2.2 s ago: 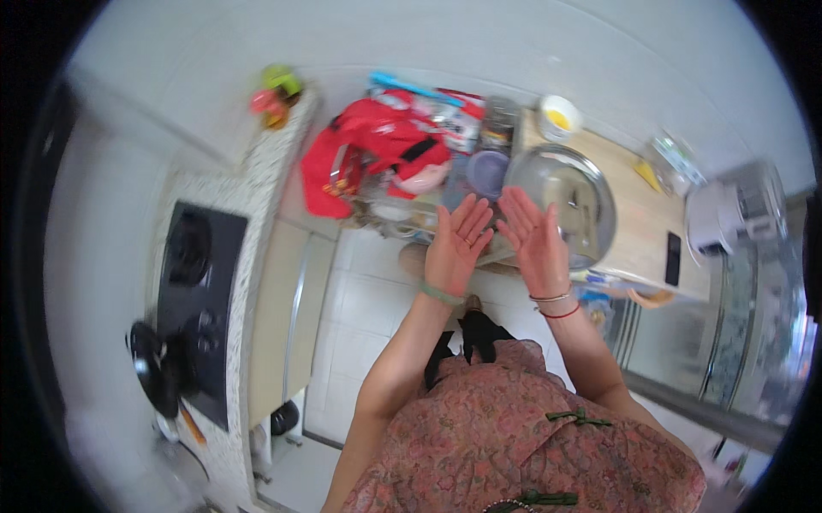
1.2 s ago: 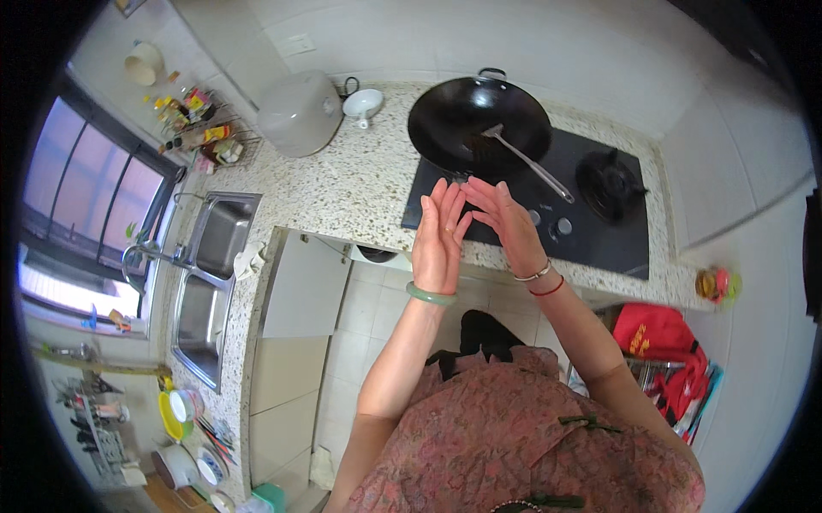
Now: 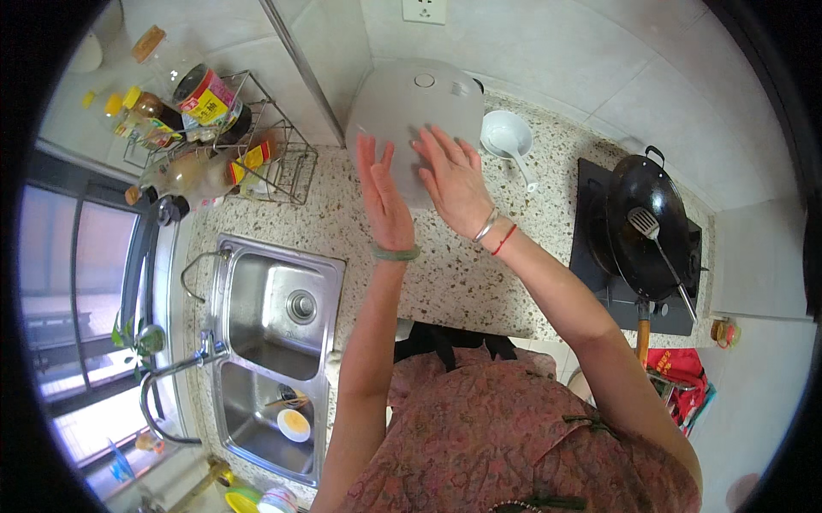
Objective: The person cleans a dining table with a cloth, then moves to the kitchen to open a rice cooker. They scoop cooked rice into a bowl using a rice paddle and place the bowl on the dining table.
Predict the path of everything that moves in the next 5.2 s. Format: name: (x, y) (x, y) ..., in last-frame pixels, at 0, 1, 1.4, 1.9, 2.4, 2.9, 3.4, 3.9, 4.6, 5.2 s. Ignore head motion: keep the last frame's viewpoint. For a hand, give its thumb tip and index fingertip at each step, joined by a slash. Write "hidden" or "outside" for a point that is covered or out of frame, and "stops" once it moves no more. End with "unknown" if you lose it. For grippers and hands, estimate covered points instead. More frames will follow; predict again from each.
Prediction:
grey rice cooker lid: (415, 118) (416, 113) (411, 92) (434, 22) stops
white plastic rice paddle: (516, 155) (516, 155) (516, 155) (516, 155) (516, 155) (514, 144) (441, 126) (430, 151) (450, 142) (450, 142)
left hand: (372, 167)/(364, 138) (397, 161)/(375, 126) (350, 116)/(331, 81) (354, 84)/(353, 66) (350, 130)/(354, 115) (486, 190)/(496, 190) (456, 179)/(454, 159) (450, 192)/(443, 170) (427, 184)/(447, 166) (531, 305)/(548, 289)
right hand: (426, 171)/(427, 131) (422, 194)/(414, 138) (439, 137)/(453, 65) (478, 7)/outside (512, 143)/(525, 120) (526, 167)/(532, 151) (468, 127)/(471, 124) (440, 140)/(441, 139) (493, 152)/(486, 137) (596, 315)/(564, 296)

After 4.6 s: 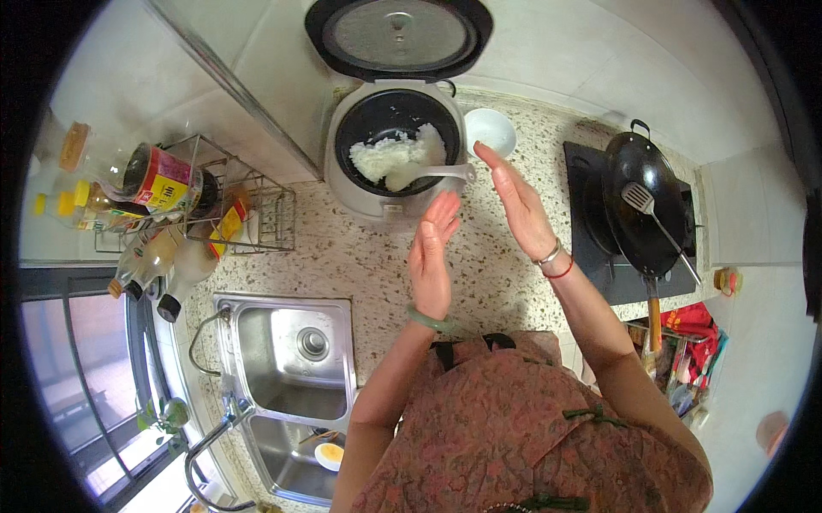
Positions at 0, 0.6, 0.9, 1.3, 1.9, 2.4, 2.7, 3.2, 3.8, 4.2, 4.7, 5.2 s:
pull-out dish rack drawer: hidden hidden hidden hidden hidden (612, 312) (619, 328) (622, 355) (631, 350) stops
deer-patterned bowl: hidden hidden hidden hidden hidden hidden hidden hidden hidden hidden (624, 308) (626, 336)
left hand: (428, 223)/(442, 193) (546, 310)/(558, 287) (580, 334)/(589, 321) (602, 327)/(603, 319) (599, 318)/(606, 310) (601, 326)/(602, 312) (606, 347)/(598, 335) (603, 374)/(597, 362) (623, 319)/(620, 311) (618, 298)/(618, 295) (621, 305)/(616, 302) (612, 328)/(614, 324)
right hand: (491, 174)/(478, 153) (607, 302)/(573, 289) (627, 332)/(606, 321) (646, 324)/(631, 311) (639, 305)/(627, 294) (639, 313)/(628, 302) (639, 335)/(626, 327) (640, 361)/(625, 359) (632, 306)/(633, 297) (608, 292)/(610, 281) (632, 299)/(630, 293) (644, 334)/(630, 331)

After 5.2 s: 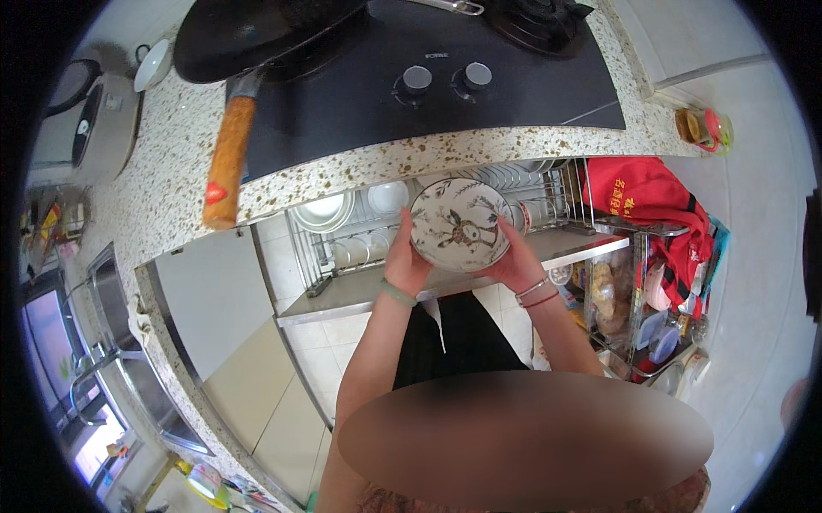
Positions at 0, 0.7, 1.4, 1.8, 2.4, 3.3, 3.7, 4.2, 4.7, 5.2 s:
white plastic rice paddle: (84, 134) (84, 134) (84, 134) (84, 134) (84, 134) (106, 138) (89, 128) (95, 137) (103, 131) (110, 112)
deer-patterned bowl: (460, 224) (345, 298) (228, 320) (151, 300) (99, 246) (88, 199) (83, 198) stops
left hand: (404, 212)/(429, 207) (277, 331)/(303, 293) (198, 368)/(212, 327) (134, 344)/(147, 309) (93, 284)/(104, 259) (76, 187)/(89, 169) stops
right hand: (503, 219)/(478, 217) (399, 252)/(368, 260) (230, 260)/(241, 270) (144, 246)/(161, 254) (84, 196)/(110, 209) (105, 129)/(112, 122) (87, 121)/(91, 119) (93, 133)/(96, 129) (102, 127)/(105, 124) (109, 105)/(112, 104)

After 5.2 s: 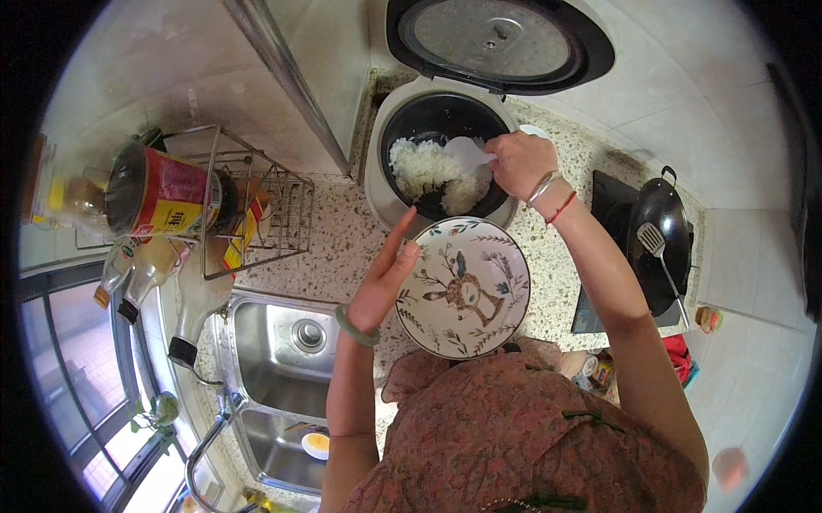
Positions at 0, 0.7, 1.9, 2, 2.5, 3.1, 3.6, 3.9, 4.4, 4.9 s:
white plastic rice paddle: (470, 154) (443, 165) (489, 183) (488, 188) (468, 237) (501, 147) (488, 153) (483, 156) (460, 150) (446, 158)
deer-patterned bowl: (459, 287) (455, 285) (458, 230) (458, 230) (454, 222) (476, 276) (475, 285) (471, 282) stops
right hand: (501, 163)/(493, 158) (453, 177)/(451, 163) (552, 234)/(542, 206) (554, 237)/(542, 208) (551, 274)/(535, 252) (538, 165)/(531, 155) (480, 161)/(476, 156) (503, 161)/(502, 157) (503, 172)/(493, 165) (469, 173)/(464, 160)

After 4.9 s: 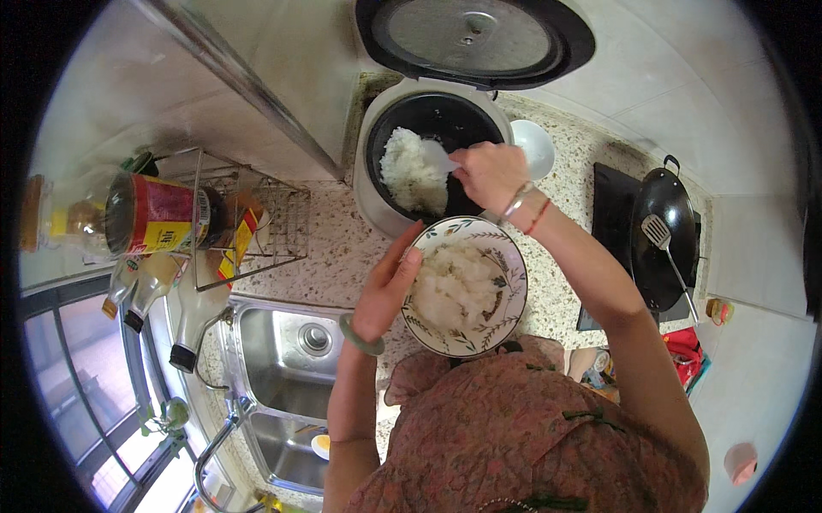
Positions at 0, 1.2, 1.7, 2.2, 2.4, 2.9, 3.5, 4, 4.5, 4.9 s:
white plastic rice paddle: (438, 159) (435, 143) (437, 172) (467, 160) (494, 159) (491, 225) (458, 205) (483, 138) (423, 138) (431, 156)
deer-patterned bowl: (462, 286) (457, 282) (451, 276) (446, 273) (444, 267) (448, 244) (441, 232) (444, 236) (467, 291) (464, 287)
left hand: (416, 249)/(420, 227) (404, 247)/(407, 223) (394, 247)/(405, 226) (377, 247)/(390, 233) (374, 242)/(388, 227) (375, 232)/(385, 208) (363, 229)/(373, 201) (368, 232)/(382, 207) (428, 257)/(422, 222) (424, 257)/(416, 222)
right hand: (462, 173)/(457, 160) (462, 153)/(454, 142) (447, 181)/(441, 167) (485, 173)/(479, 154) (518, 180)/(508, 154) (529, 241)/(506, 218) (537, 232)/(509, 210) (539, 175)/(529, 152) (462, 152)/(458, 150) (481, 166)/(473, 163)

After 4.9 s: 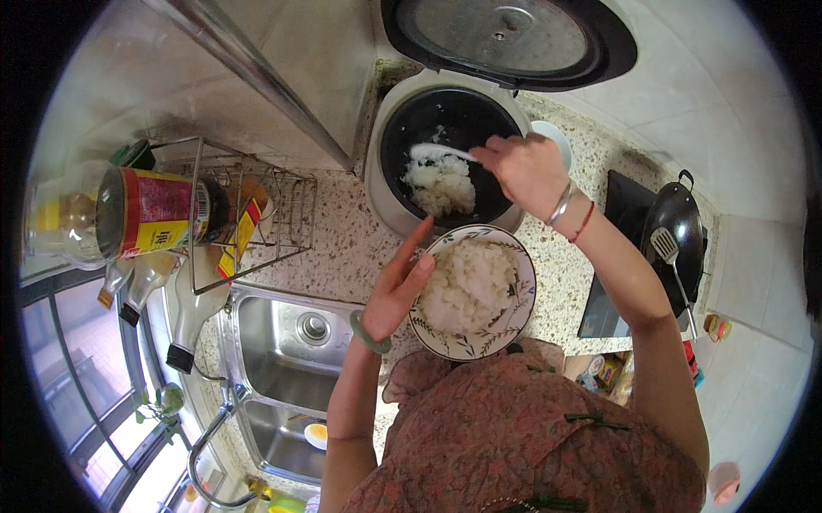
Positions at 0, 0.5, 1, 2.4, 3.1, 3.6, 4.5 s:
white plastic rice paddle: (444, 153) (471, 168) (444, 178) (491, 169) (468, 203) (485, 187) (484, 129)
deer-patterned bowl: (471, 292) (466, 292) (465, 290) (451, 203) (448, 188) (444, 199) (476, 270)
left hand: (432, 259)/(425, 221) (427, 260)/(421, 222) (420, 257)/(418, 222) (371, 200)/(383, 181) (368, 208)/(376, 179) (362, 220)/(367, 191) (417, 245)/(422, 216)
right hand: (496, 167)/(488, 163) (510, 177)/(504, 179) (462, 178)/(460, 176) (541, 242)/(519, 200) (513, 274)/(508, 234) (529, 258)/(522, 222) (532, 164)/(519, 145)

